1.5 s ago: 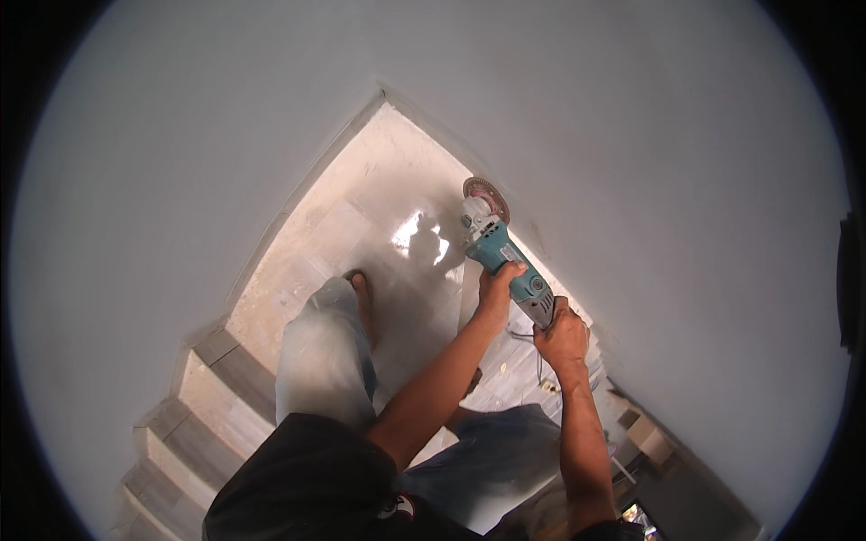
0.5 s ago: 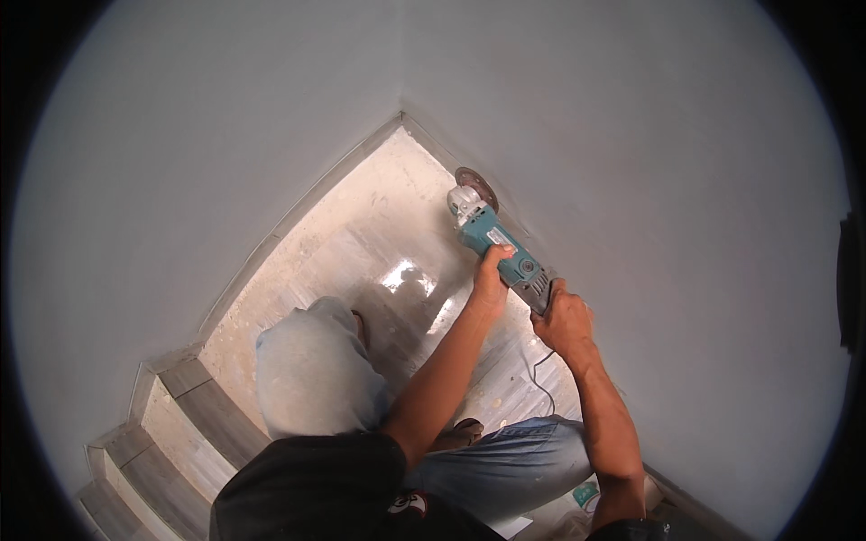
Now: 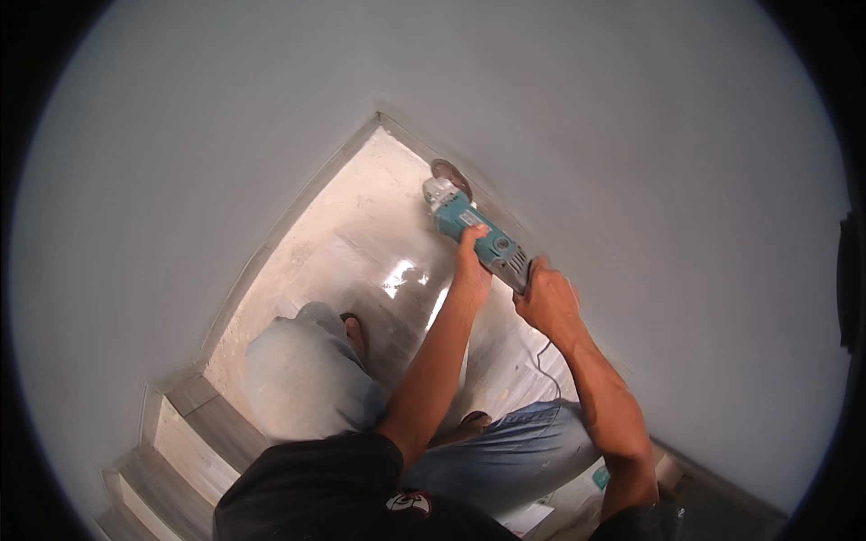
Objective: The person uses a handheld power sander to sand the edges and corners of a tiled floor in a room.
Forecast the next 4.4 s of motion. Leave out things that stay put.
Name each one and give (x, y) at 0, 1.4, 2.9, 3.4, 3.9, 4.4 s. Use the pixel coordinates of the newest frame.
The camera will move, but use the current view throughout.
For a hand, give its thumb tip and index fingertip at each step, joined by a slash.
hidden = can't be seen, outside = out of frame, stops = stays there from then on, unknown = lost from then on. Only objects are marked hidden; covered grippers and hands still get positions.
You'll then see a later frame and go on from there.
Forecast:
left hand: (477, 226)/(483, 228) (502, 242)/(499, 236) (489, 218)/(479, 222) (507, 232)/(488, 235) (503, 235)/(486, 240) (505, 234)/(485, 242)
right hand: (523, 295)/(538, 275) (530, 308)/(549, 288) (506, 283)/(515, 276) (507, 297)/(516, 297) (503, 301)/(514, 304) (504, 302)/(514, 305)

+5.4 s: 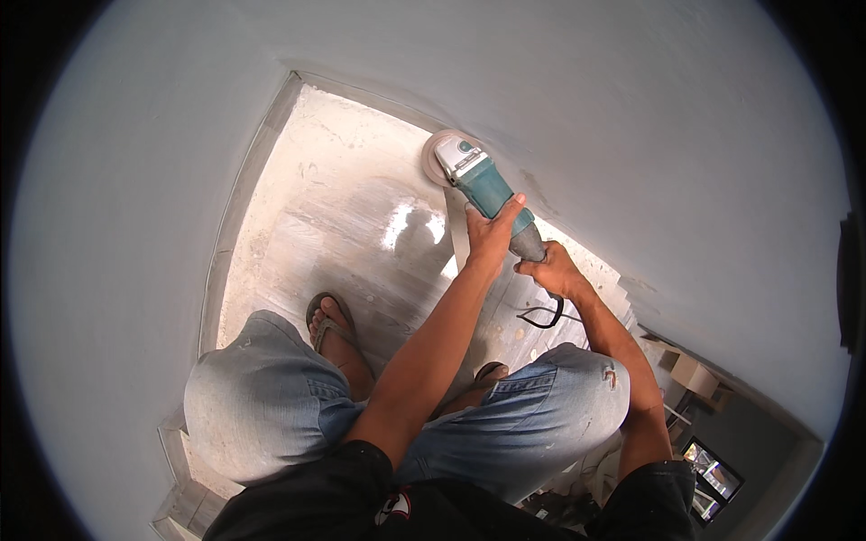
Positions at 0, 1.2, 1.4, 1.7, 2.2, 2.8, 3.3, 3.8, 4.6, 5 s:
teal corded power sander: (489, 192) (481, 186) (480, 184) (477, 180) (469, 173) (461, 168) (448, 160) (438, 154) (417, 143) (407, 137)
left hand: (521, 196)/(493, 201) (514, 190)/(489, 196) (508, 187)/(491, 192) (506, 181)/(488, 185) (497, 173)/(477, 180) (489, 166)/(469, 177) (474, 153)/(455, 167) (462, 147)/(444, 161) (438, 132)/(425, 149) (425, 126)/(414, 146)
right hand: (519, 269)/(528, 267) (518, 265)/(524, 263) (517, 263)/(524, 261) (514, 257)/(521, 255) (509, 250)/(515, 246) (501, 242)/(511, 240) (491, 235)/(499, 231) (478, 228)/(489, 226) (460, 218)/(470, 215) (448, 211)/(459, 209)

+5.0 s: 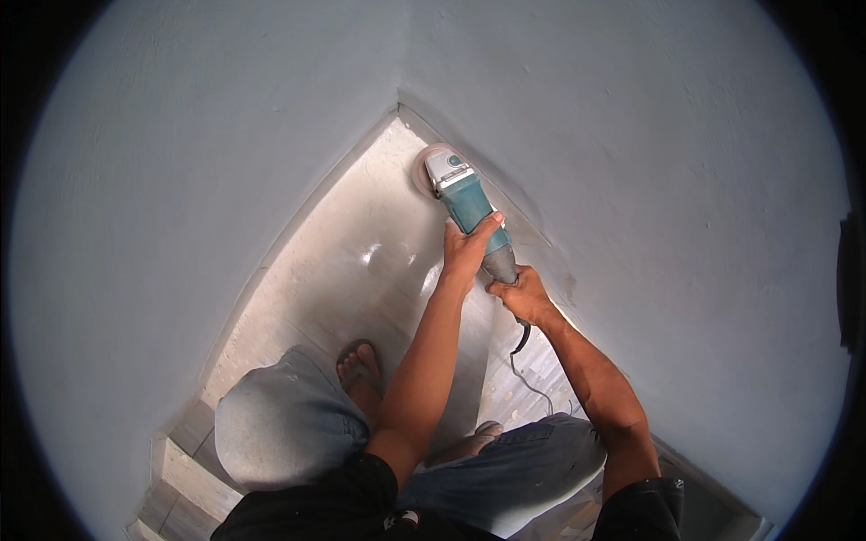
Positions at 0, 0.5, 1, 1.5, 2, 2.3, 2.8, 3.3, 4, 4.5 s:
teal corded power sander: (472, 210) (459, 198) (448, 188) (442, 183) (442, 180) (446, 196) (461, 223) (509, 262) (500, 253) (485, 240)
left hand: (500, 215)/(473, 216) (483, 202)/(467, 202) (474, 192)/(453, 196) (467, 184)/(448, 189) (465, 182)/(449, 185) (473, 199)/(460, 196) (489, 231)/(479, 223) (529, 270)/(510, 264) (519, 258)/(497, 251) (510, 249)/(477, 238)
right hand: (492, 290)/(497, 286) (480, 279)/(485, 273) (472, 271)/(478, 266) (466, 265)/(473, 260) (468, 262)/(474, 259) (477, 280)/(487, 280) (489, 305)/(496, 296) (518, 330)/(522, 323) (514, 314)/(518, 303) (495, 303)/(497, 297)

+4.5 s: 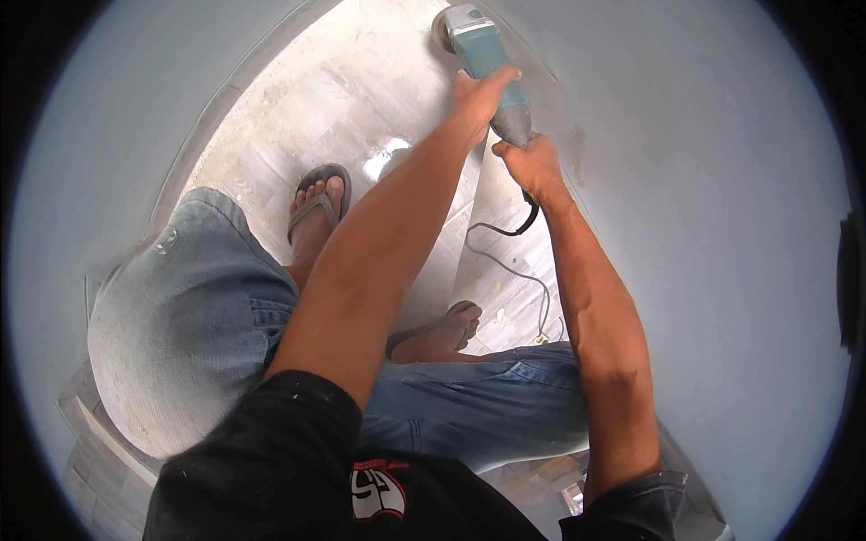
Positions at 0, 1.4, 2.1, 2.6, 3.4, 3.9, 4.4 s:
teal corded power sander: (489, 68) (473, 53) (472, 47) (475, 49) (480, 54) (481, 58) (482, 62)
left hand: (516, 74)/(486, 75) (503, 58)/(477, 61) (498, 50)/(484, 54) (502, 54)/(486, 56) (506, 61)/(492, 61) (509, 65)/(494, 68) (508, 69)/(491, 73)
right hand: (498, 150)/(509, 152) (481, 135)/(494, 135) (476, 129)/(493, 131) (477, 132)/(494, 136) (483, 138)/(496, 143) (484, 142)/(498, 147) (483, 144)/(499, 150)

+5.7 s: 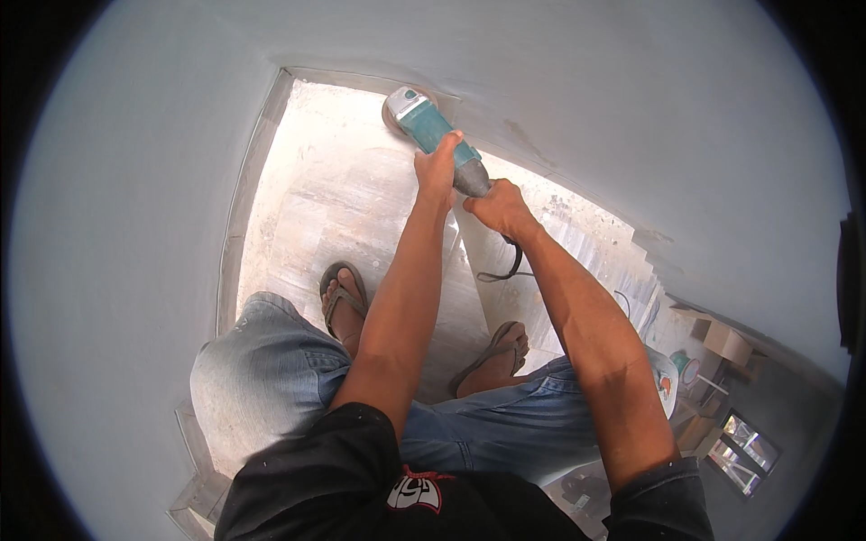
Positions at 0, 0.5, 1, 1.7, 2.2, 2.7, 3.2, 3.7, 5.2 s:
teal corded power sander: (434, 137) (438, 138) (440, 139) (445, 142) (451, 144) (456, 146) (461, 148) (465, 149) (467, 151)
left hand: (458, 133)/(447, 137) (461, 136)/(451, 140) (463, 137)/(453, 139) (469, 140)/(457, 144) (475, 143)/(464, 144) (480, 146)/(468, 145) (485, 150)/(470, 149) (486, 149)/(474, 148) (490, 151)/(478, 149)
right hand: (470, 205)/(483, 203) (472, 206)/(484, 204) (475, 208)/(487, 207) (478, 212)/(490, 210) (484, 215)/(494, 212) (488, 218)/(498, 215) (491, 222)/(501, 218) stops

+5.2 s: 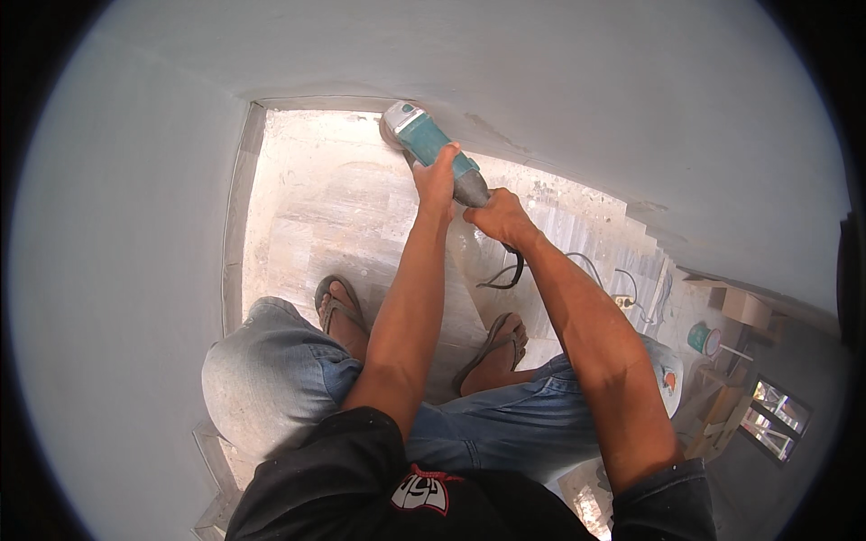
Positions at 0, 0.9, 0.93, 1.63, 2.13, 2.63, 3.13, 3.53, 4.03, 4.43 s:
teal corded power sander: (433, 149) (418, 142) (415, 142) (312, 131) (292, 134) (293, 130) (298, 129) (303, 129) stops
left hand: (454, 144)/(445, 145) (438, 138)/(429, 147) (437, 137)/(428, 146) (322, 120)/(326, 129) (302, 123)/(308, 131) (303, 120)/(308, 129) (309, 118)/(312, 128) (312, 117)/(317, 126) (316, 117)/(320, 126) (319, 117)/(323, 126)
right hand: (471, 217)/(482, 214) (459, 208)/(473, 204) (458, 207)/(472, 204) (355, 178)/(374, 171) (332, 177)/(350, 171) (328, 175)/(349, 170) (334, 175)/(352, 171) (339, 175)/(357, 171) (343, 176)/(360, 172) (347, 176)/(363, 173)

